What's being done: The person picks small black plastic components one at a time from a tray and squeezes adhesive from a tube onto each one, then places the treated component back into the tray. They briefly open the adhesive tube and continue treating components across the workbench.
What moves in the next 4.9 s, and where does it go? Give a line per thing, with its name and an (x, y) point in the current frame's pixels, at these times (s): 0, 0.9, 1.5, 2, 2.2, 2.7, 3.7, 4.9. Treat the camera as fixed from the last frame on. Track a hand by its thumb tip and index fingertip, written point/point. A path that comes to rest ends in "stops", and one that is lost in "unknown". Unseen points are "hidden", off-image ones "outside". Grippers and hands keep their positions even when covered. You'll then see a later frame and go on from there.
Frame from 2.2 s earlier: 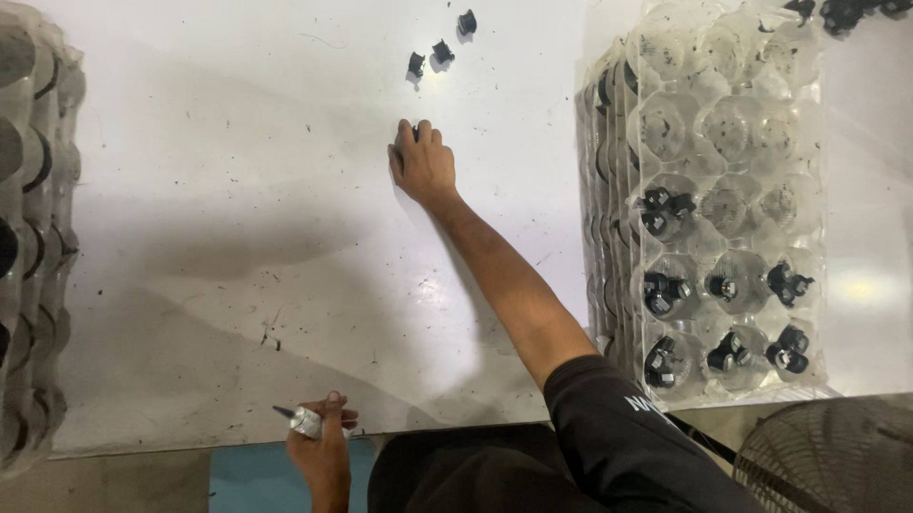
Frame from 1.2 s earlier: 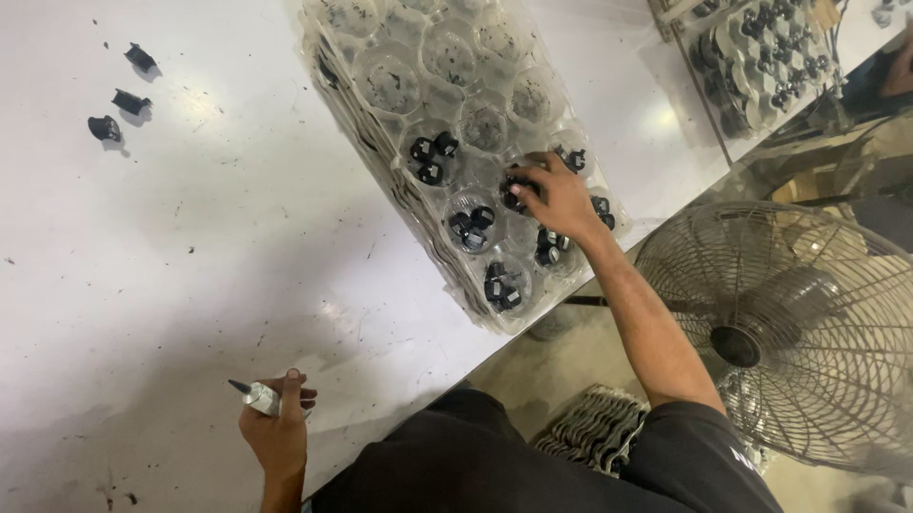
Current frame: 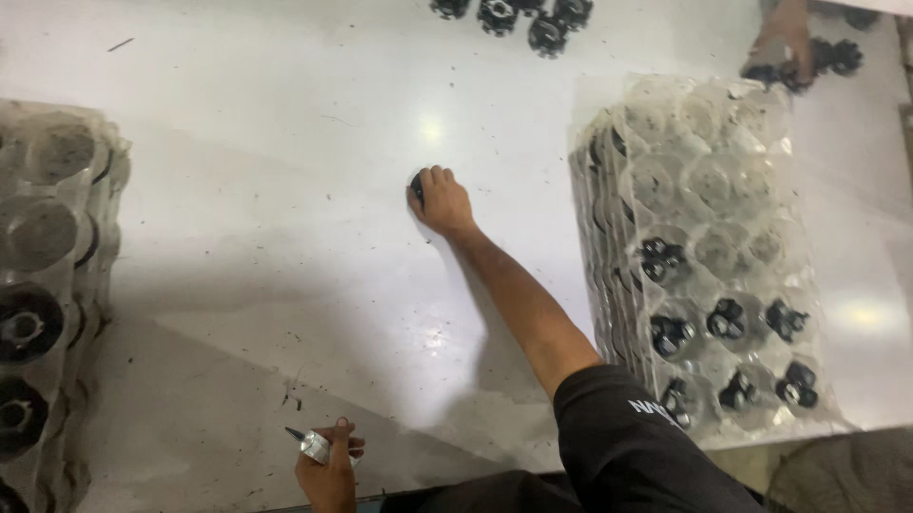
blue and white adhesive tube: (317, 447) (514, 387) (792, 337) (778, 328) (791, 335) (827, 331) (855, 434) (833, 440)
clear plastic tray stack: (709, 256) (709, 256) (709, 256) (686, 258) (690, 265) (727, 270) stops
bunch of three black components: (419, 187) (719, 243) (725, 262) stops
small black plastic component: (673, 254) (673, 254) (673, 254) (673, 254) (673, 254) (661, 259) (771, 388) (770, 394)
left hand: (342, 417)/(346, 429) (535, 368)/(541, 379) (673, 351)/(634, 304) (602, 321)/(575, 292) (613, 332)/(576, 298) (644, 267)/(652, 243) (759, 395)/(756, 357) (751, 408)/(752, 362)
right hand: (403, 185)/(417, 171) (692, 262)/(719, 229) (783, 345)/(779, 330) (785, 335)/(774, 329) (794, 342)/(783, 336) (840, 350)/(852, 350) (870, 447)/outside (854, 451)/outside

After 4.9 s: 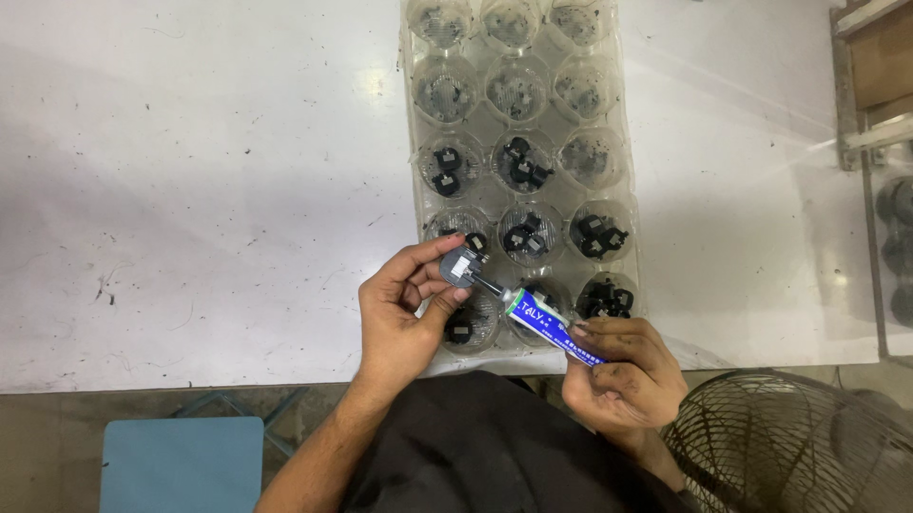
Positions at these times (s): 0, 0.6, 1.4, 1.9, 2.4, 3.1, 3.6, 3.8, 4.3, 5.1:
blue and white adhesive tube: (545, 322) (543, 325) (553, 327) (603, 311) (646, 312) (630, 313) (617, 292) (594, 288) (570, 315) (566, 321)
small black plastic component: (459, 266) (460, 267) (475, 292) (453, 232) (465, 169) stops
small black plastic component: (447, 160) (447, 160) (447, 160) (447, 160) (444, 159) (440, 157) (422, 136) (432, 183) (465, 239) (475, 248)
left hand: (465, 289)/(457, 239) (467, 290)/(455, 243) (464, 304)/(482, 274) (457, 249)/(445, 214) (464, 185)/(463, 159) (431, 173)/(444, 153) (433, 158)/(443, 130) (450, 199)/(444, 164) (471, 263)/(466, 217) (472, 268)/(477, 225)
right hand: (569, 334)/(603, 381) (567, 341)/(603, 381) (576, 339)/(609, 386) (611, 320)/(637, 357) (647, 325)/(674, 367) (630, 327)/(654, 364) (619, 309)/(652, 332) (594, 306)/(634, 324) (576, 327)/(619, 365) (572, 330)/(613, 373)

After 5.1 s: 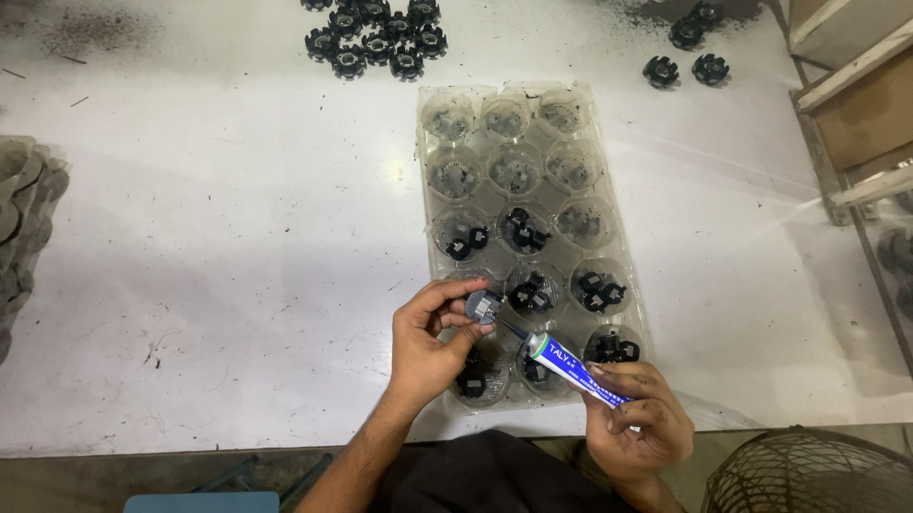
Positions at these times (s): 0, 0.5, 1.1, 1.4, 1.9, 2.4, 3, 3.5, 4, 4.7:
blue and white adhesive tube: (571, 369) (570, 384) (564, 383) (565, 381) (564, 372) (579, 353) (554, 349) (546, 364) (545, 373) (554, 359)
small black plastic component: (484, 305) (481, 317) (486, 322) (488, 320) (488, 319) (480, 308) (461, 317) (455, 335) (459, 342) (452, 316)
left hand: (482, 323)/(484, 284) (484, 337)/(481, 293) (490, 346)/(486, 301) (493, 345)/(487, 299) (495, 344)/(487, 302) (486, 322)/(487, 288) (468, 327)/(473, 294) (460, 348)/(472, 312) (461, 354)/(475, 320) (451, 325)/(457, 298)
right hand: (577, 378)/(618, 417) (583, 391)/(619, 436) (585, 393)/(616, 437) (586, 394)/(618, 436) (584, 384)/(617, 427) (583, 362)/(620, 403) (562, 359)/(593, 397) (556, 372)/(591, 415) (560, 378)/(591, 424) (564, 372)/(599, 407)

